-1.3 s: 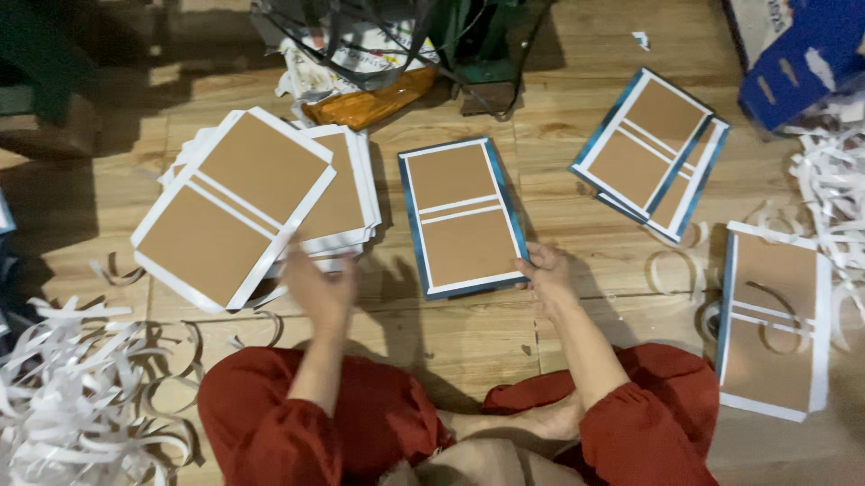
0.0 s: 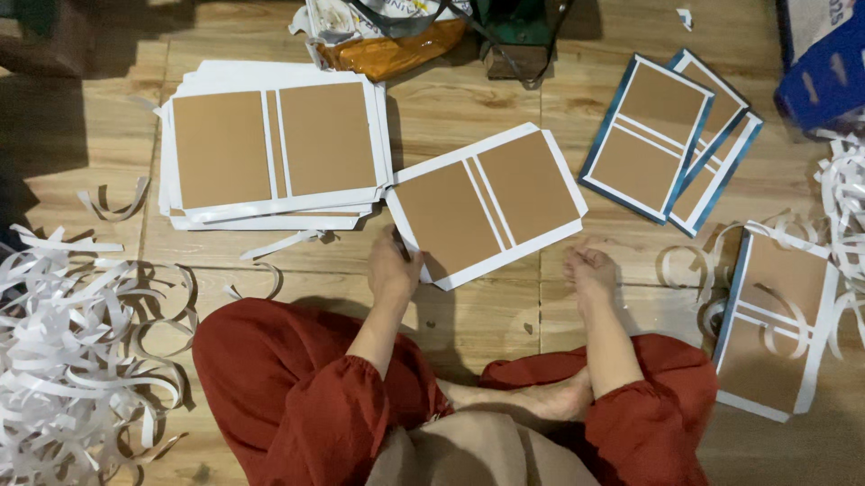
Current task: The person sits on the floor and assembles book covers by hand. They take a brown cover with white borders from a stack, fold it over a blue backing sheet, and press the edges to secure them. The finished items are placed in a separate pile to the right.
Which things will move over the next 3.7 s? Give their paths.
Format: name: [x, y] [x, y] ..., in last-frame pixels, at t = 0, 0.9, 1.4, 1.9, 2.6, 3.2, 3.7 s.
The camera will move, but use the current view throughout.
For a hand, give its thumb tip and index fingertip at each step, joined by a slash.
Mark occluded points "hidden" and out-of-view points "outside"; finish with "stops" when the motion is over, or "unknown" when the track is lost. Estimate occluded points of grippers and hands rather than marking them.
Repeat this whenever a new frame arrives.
brown cover with white flaps: [487, 204] [508, 212] [507, 217] [501, 225] [494, 224] [489, 221] [485, 221]
white tape backing strip: hidden [526, 268] [602, 261] hidden hidden hidden hidden
left hand: [427, 255]/[399, 230] [443, 265]/[447, 221] [441, 267]/[448, 222] [424, 276]/[438, 238] [487, 312]/[487, 258] [465, 270]/[477, 248] [467, 267]/[471, 249]
right hand: [570, 248]/[576, 246] [457, 284]/[460, 282] [740, 250]/[737, 248] [586, 234]/[599, 243] [580, 243]/[591, 240] [568, 250]/[579, 244] [504, 284]/[509, 257]

